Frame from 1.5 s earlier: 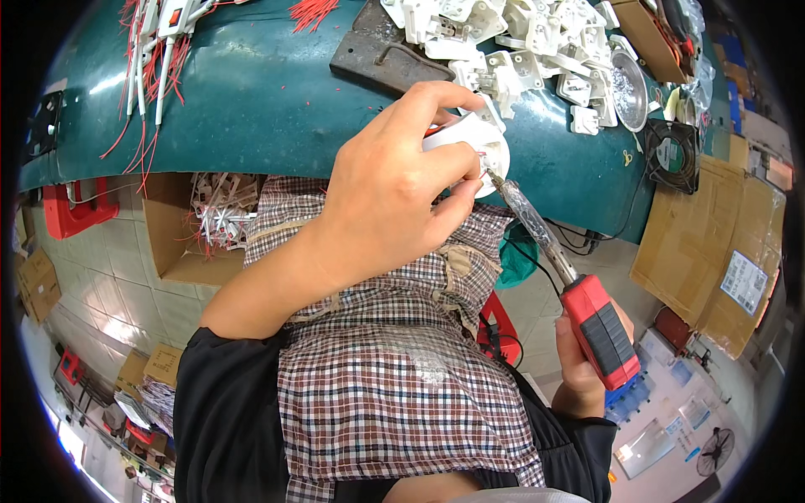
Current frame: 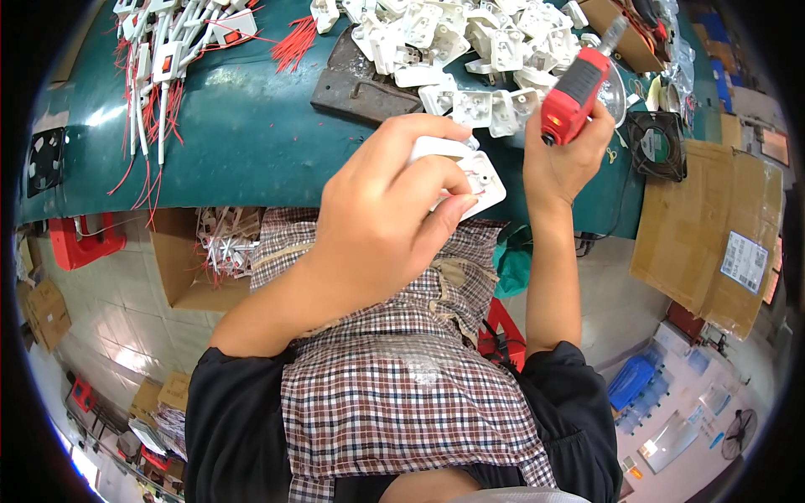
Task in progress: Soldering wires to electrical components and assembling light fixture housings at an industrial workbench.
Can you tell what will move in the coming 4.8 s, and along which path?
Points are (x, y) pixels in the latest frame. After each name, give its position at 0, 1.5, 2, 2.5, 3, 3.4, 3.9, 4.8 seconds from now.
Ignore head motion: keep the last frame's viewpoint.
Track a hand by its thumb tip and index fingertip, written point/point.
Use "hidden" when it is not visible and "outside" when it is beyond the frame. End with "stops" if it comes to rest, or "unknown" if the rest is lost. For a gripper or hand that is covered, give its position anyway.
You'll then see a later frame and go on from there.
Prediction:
red soldering gun: (577, 91) (553, 151) (581, 181) (614, 218) (629, 228) (613, 229) (581, 221) (437, 237)
white switch housing with stem and red wires: hidden hidden (129, 70) (141, 60) (351, 99) (472, 179) (472, 187) (492, 193)
left hand: (456, 197)/(449, 187) (433, 207)/(465, 151) (351, 105)/(336, 64) (148, 80)/(142, 76) (312, 145)/(337, 84) (458, 200)/(450, 158) (469, 214)/(452, 167) (431, 228)/(443, 207)
right hand: (530, 107)/(583, 96) (476, 196)/(526, 162) (497, 200)/(551, 175) (537, 220)/(577, 198) (511, 223)/(556, 184) (492, 212)/(549, 181) (472, 209)/(531, 178) (466, 215)/(493, 194)

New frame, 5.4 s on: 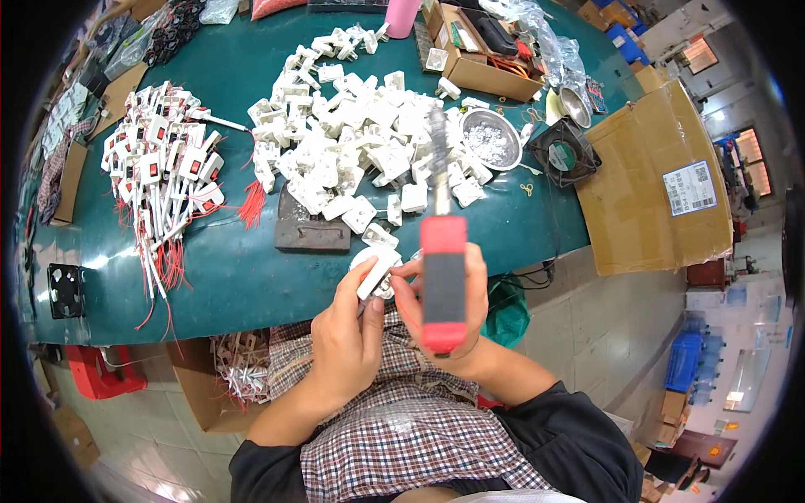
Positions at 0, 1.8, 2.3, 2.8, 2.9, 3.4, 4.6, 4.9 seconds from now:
red soldering gun: (443, 274) (458, 252) (543, 291) (531, 337) (526, 336) (523, 335) (521, 337) (533, 337)
white switch housing with stem and red wires: (376, 273) (347, 294) (332, 273) stops
left hand: (376, 299)/(370, 260) (376, 297)/(361, 283) (365, 276)/(350, 264) (368, 273)/(354, 265) stops
right hand: (396, 286)/(428, 253) (397, 301)/(414, 262) (493, 332)/(497, 279) (486, 368)/(490, 346) (484, 366)/(487, 345) (482, 364)/(485, 349) (480, 359)/(484, 349) (488, 361)/(492, 348)

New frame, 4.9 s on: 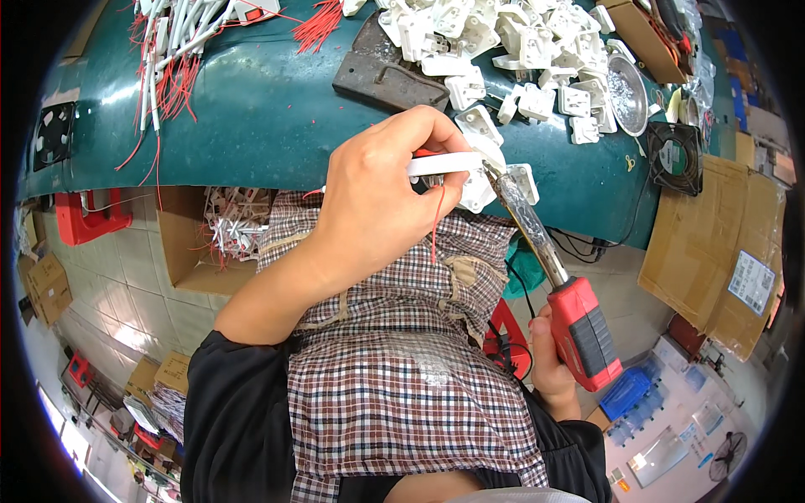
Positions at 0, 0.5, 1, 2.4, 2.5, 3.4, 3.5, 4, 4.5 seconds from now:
red soldering gun: (580, 323) (570, 315) (613, 324) (505, 184) (495, 185) (547, 200) (550, 200) (633, 306) (597, 322)
white switch housing with stem and red wires: (445, 163) (445, 163) (446, 162) (424, 125) (420, 126) (438, 151) (436, 153) (442, 151) (445, 152)
right hand: (523, 323)/(535, 312) (517, 319)/(530, 305) (546, 314)/(565, 295) (467, 198)/(542, 174) (458, 198)/(542, 172) (487, 199)/(548, 179) (488, 203)/(547, 181) (572, 310)/(594, 272) (553, 326)/(568, 316)

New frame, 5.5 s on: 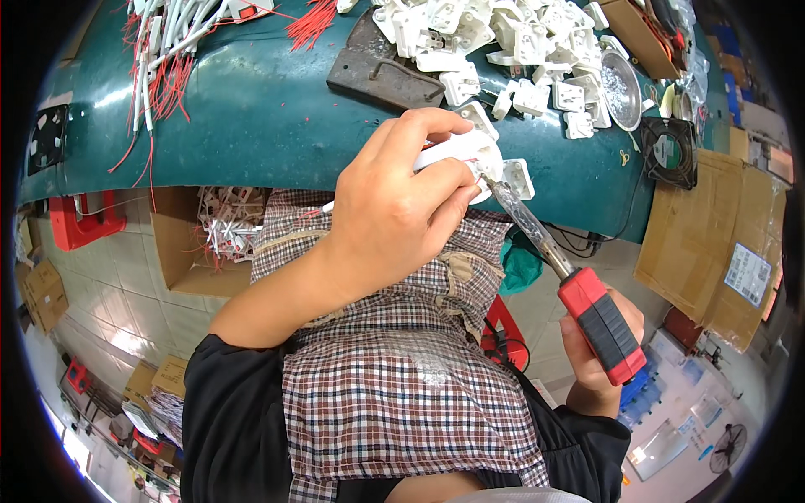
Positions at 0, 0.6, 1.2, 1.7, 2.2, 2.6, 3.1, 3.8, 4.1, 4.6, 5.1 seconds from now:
red soldering gun: (596, 314) (598, 316) (607, 212) (566, 187) (619, 219) (540, 163) (478, 133) (578, 205) (578, 219) (638, 193) (654, 200)
white switch housing with stem and red wires: (445, 151) (445, 152) (442, 149) (439, 148) (434, 117) (193, 221) hidden hidden hidden hidden hidden
white switch housing with stem and red wires: hidden hidden hidden hidden hidden hidden hidden hidden hidden outside (518, 145)
white plastic plug base: (483, 166) (483, 166) (483, 166) (483, 166) (484, 158) (223, 243) hidden hidden hidden hidden hidden
white plastic plug base: (518, 179) (518, 179) (518, 179) (520, 180) (529, 193) (477, 169) (475, 166) stops
left hand: (463, 189)/(461, 181) (464, 192)/(462, 179) (459, 188)/(457, 179) (457, 189)/(454, 178) (455, 172)/(445, 163) (204, 240)/(193, 231) (191, 75)/(188, 68) outside/(158, 1) outside (377, 152)/(396, 65) (420, 245)/(455, 198)
right hand: (562, 325)/(573, 310) (562, 320)/(573, 310) (547, 208)/(585, 197) (517, 188)/(567, 183) (523, 191)/(575, 172) (499, 168)/(543, 138) (483, 165)/(510, 121) (509, 203)/(564, 183) (513, 213)/(560, 197) (543, 188)/(578, 162) (542, 173)/(593, 157)

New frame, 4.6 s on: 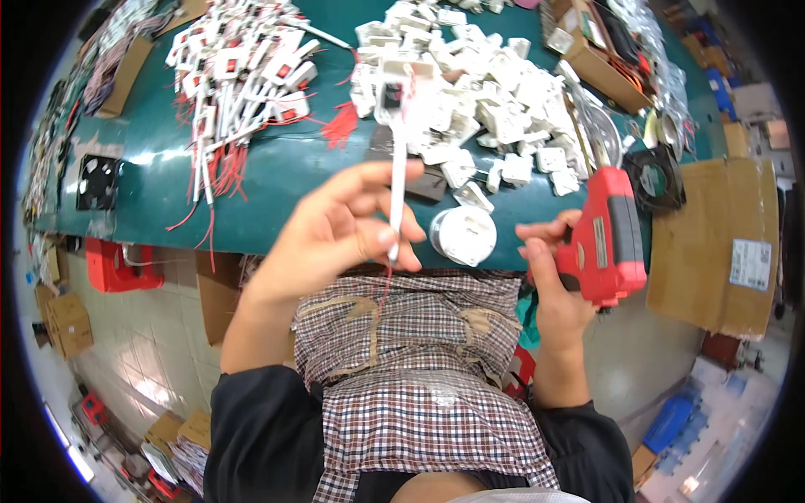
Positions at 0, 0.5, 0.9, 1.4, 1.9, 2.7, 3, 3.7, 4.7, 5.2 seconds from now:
red soldering gun: (606, 229) (617, 231) (615, 224) (555, 241) (550, 256) (572, 265) (581, 248) (578, 358) (561, 352) (568, 355)
white switch housing with stem and red wires: (396, 96) (502, 213) (503, 232) (460, 250) (443, 273) (442, 272) (427, 259) (440, 237) stops
left hand: (399, 230)/(408, 166) (438, 298)/(462, 261) (419, 296)/(454, 262) (468, 281)/(460, 239) (453, 283)/(451, 260) (463, 287)/(458, 266) (451, 259)/(441, 243) (454, 232)/(442, 220) stops
right hand: (528, 243)/(552, 216) (522, 231)/(559, 211) (523, 232)/(561, 211) (475, 270)/(513, 235) (470, 281)/(504, 244) (480, 285)/(519, 247) (487, 274)/(519, 237) (524, 371)/(533, 350) (519, 359)/(530, 343) (521, 365)/(529, 353)

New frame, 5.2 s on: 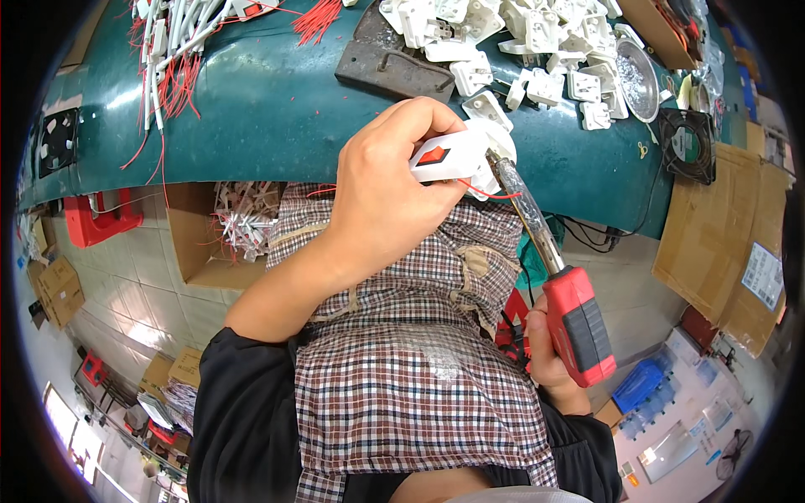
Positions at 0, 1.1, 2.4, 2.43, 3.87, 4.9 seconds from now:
red soldering gun: (575, 317) (620, 307) (592, 203) (589, 202) (604, 316) (613, 324)
white switch housing with stem and red wires: (448, 156) (449, 152) (448, 125) (448, 125) (454, 134) hidden
left hand: (465, 156)/(451, 138) (469, 157)/(454, 140) (474, 173)/(475, 162) (475, 174)/(473, 161) (468, 177)/(461, 173) unknown
right hand: (521, 320)/(533, 307) (551, 294)/(560, 287) (502, 188)/(548, 165) (500, 186)/(546, 164) (564, 320)/(579, 306) (574, 322)/(585, 304)

